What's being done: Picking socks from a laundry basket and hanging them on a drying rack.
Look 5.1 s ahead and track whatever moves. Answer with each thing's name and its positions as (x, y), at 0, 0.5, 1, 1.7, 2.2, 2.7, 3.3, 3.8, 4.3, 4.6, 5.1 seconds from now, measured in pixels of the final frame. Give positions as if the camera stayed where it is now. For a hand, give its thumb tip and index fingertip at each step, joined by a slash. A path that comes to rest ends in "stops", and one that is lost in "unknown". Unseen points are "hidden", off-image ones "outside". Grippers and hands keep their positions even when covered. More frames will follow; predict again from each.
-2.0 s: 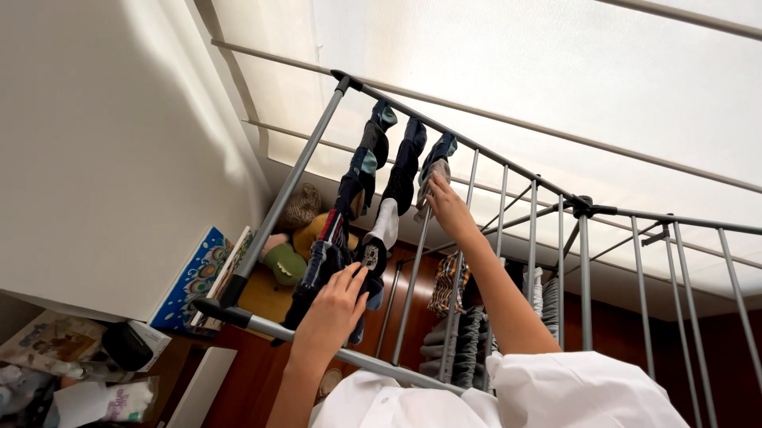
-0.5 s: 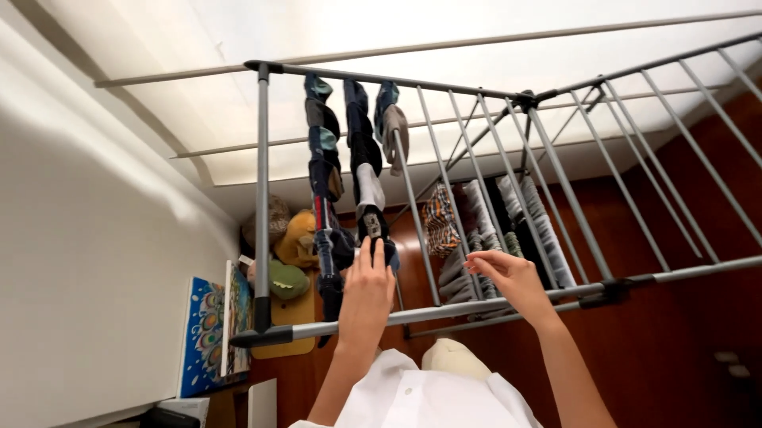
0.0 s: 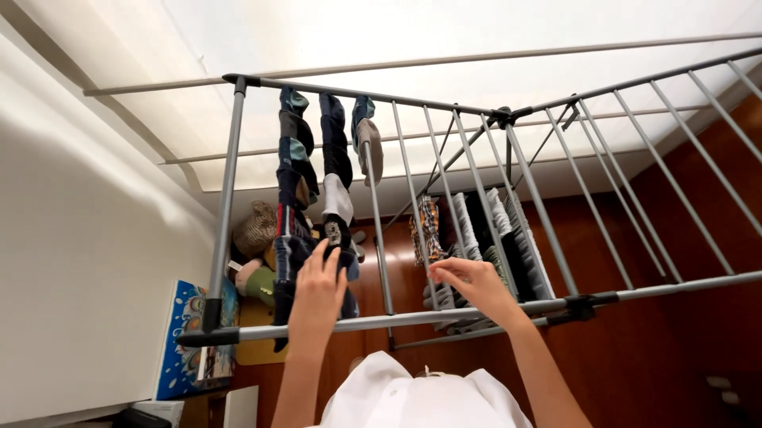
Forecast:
left hand: (344, 270)/(336, 248) (307, 310)/(316, 295) outside outside outside outside outside outside outside unknown
right hand: (439, 271)/(433, 267) (519, 273)/(509, 270) (469, 284)/(458, 284) (443, 414)/(426, 410) outside outside outside outside outside unknown

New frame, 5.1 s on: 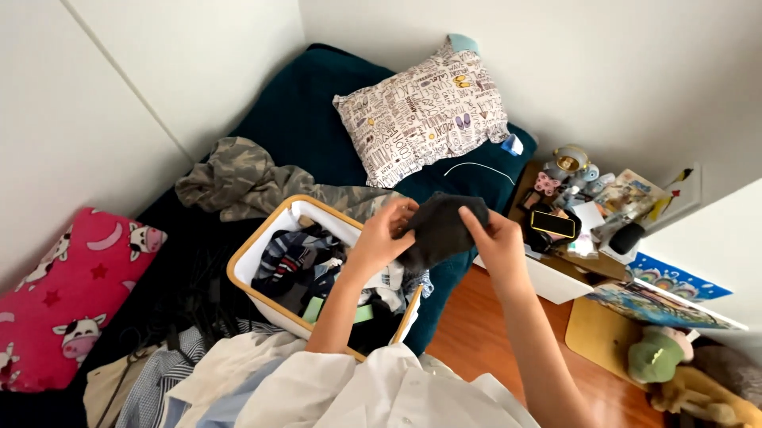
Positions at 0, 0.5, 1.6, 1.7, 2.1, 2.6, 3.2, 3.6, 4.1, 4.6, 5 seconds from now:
dark gray ankle sock with white lettering: (442, 228) (446, 225) (413, 243) (410, 244) (434, 247) (454, 274) (515, 340) outside outside outside outside
left hand: (418, 234)/(416, 209) (430, 244)/(423, 244) (383, 223)/(392, 207) (376, 220)/(384, 200) (389, 253)/(400, 231) (410, 254)/(415, 239) (483, 304)/(492, 298) (597, 387)/(610, 379) outside outside outside
right hand: (464, 215)/(460, 213) (471, 218)/(467, 214) (452, 269)/(456, 253) (455, 268)/(455, 260) (487, 249)/(478, 245) (505, 299)/(497, 293) (589, 365)/(584, 346) outside outside outside outside

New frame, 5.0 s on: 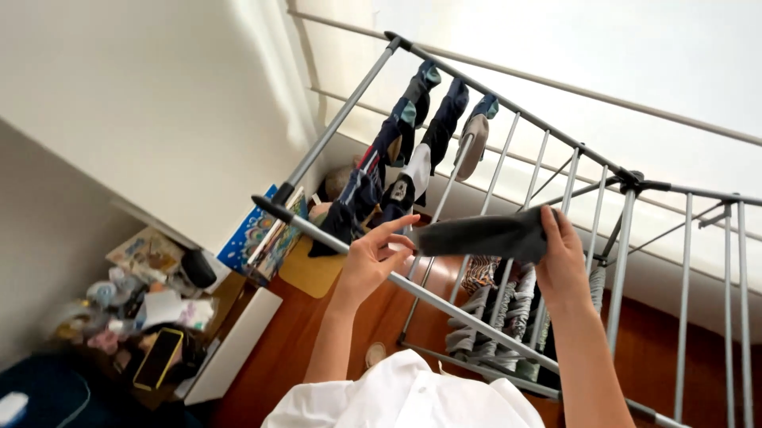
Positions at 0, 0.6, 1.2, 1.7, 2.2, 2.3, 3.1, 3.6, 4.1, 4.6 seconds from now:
dark gray ankle sock with white lettering: (486, 235) (504, 257) (535, 202) (502, 204) (478, 155) (466, 139) (433, 187) (429, 182) (443, 155) (448, 145)
left hand: (408, 255)/(413, 216) (401, 220)/(404, 204) (403, 222)/(404, 207) (405, 226)/(405, 210) stops
right hand: (551, 212)/(539, 210) (537, 238)/(529, 237) (560, 184)/(553, 182) (527, 184)/(520, 188) (490, 138)/(486, 139) (480, 127)/(475, 126) (449, 189)/(447, 178) (421, 198)/(415, 182) (433, 177)/(428, 164) (445, 155)/(440, 146)

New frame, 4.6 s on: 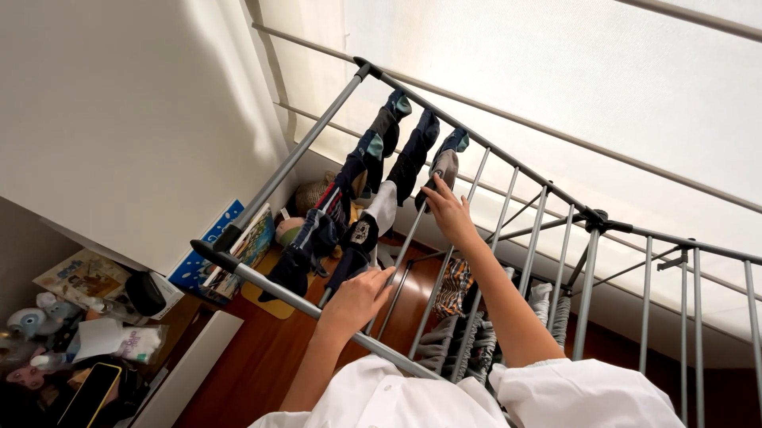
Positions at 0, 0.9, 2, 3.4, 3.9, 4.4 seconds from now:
left hand: (391, 287)/(391, 267) (391, 288)/(391, 267) (377, 280)/(378, 253) (377, 413)/(373, 376) outside outside
right hand: (428, 199)/(422, 188) (487, 254)/(485, 245) (478, 346)/(488, 328) (546, 375)/(538, 365) outside/(460, 419) outside

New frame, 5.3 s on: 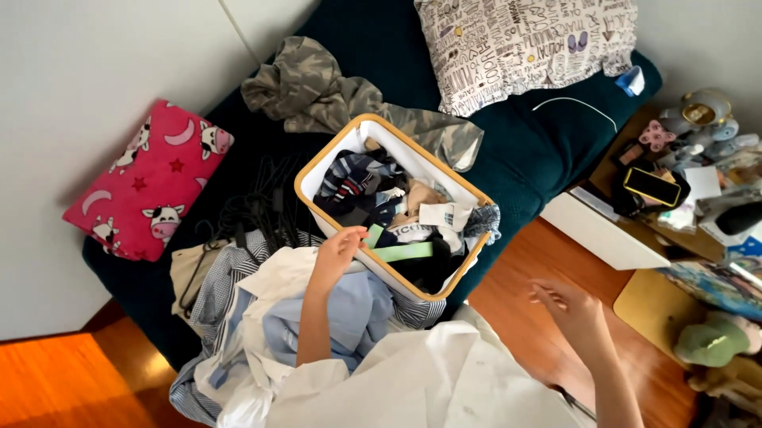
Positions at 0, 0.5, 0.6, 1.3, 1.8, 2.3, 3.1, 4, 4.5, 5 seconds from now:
navy and light blue striped long sock: (345, 170) (345, 170) (345, 170) (345, 170) (358, 189) (436, 215) (494, 194) (628, 204) (650, 227) (538, 252)
left hand: (355, 235)/(362, 230) (367, 224)/(370, 218) (385, 226)/(384, 214) (375, 186)/(364, 155) (381, 221)/(373, 211) (419, 235)/(417, 229) (476, 162)/(475, 156) (567, 205)/(559, 194) (484, 195)/(495, 183) (522, 227)/(522, 216)
right hand: (538, 293)/(534, 284) (497, 220)/(492, 216) (492, 215)/(488, 212) (492, 209)/(488, 210) (478, 195)/(477, 197) (486, 206)/(481, 204) (492, 232)/(486, 213) (696, 167)/(671, 157) (750, 226)/(747, 216) (565, 239)/(577, 208)

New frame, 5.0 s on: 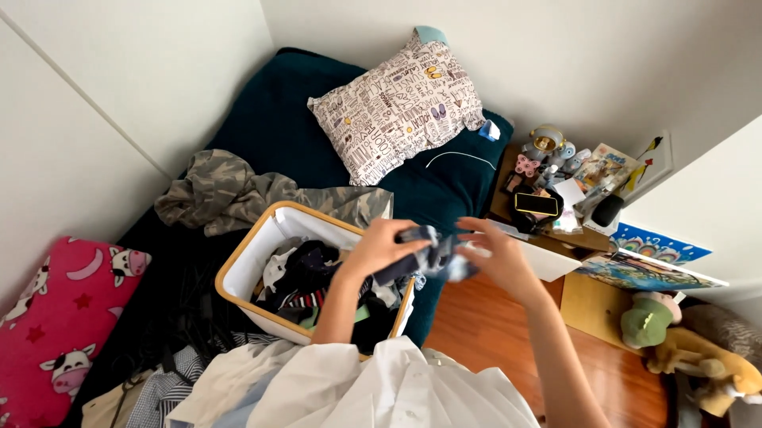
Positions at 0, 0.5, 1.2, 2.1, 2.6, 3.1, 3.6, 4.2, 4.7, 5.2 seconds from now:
navy and light blue striped long sock: (431, 254) (431, 265) (445, 249) (495, 273) (555, 340) (589, 361) outside outside outside outside
left hand: (426, 246)/(425, 239) (434, 259)/(434, 243) (392, 228)/(387, 209) (407, 248)/(415, 228) (439, 277)/(450, 268) (546, 359)/(558, 340) outside outside outside outside
right hand: (460, 247)/(462, 221) (438, 260)/(443, 239) (465, 258)/(468, 246) (565, 262)/(547, 268) (587, 303)/(569, 300) (615, 353)/(599, 347) outside outside outside outside

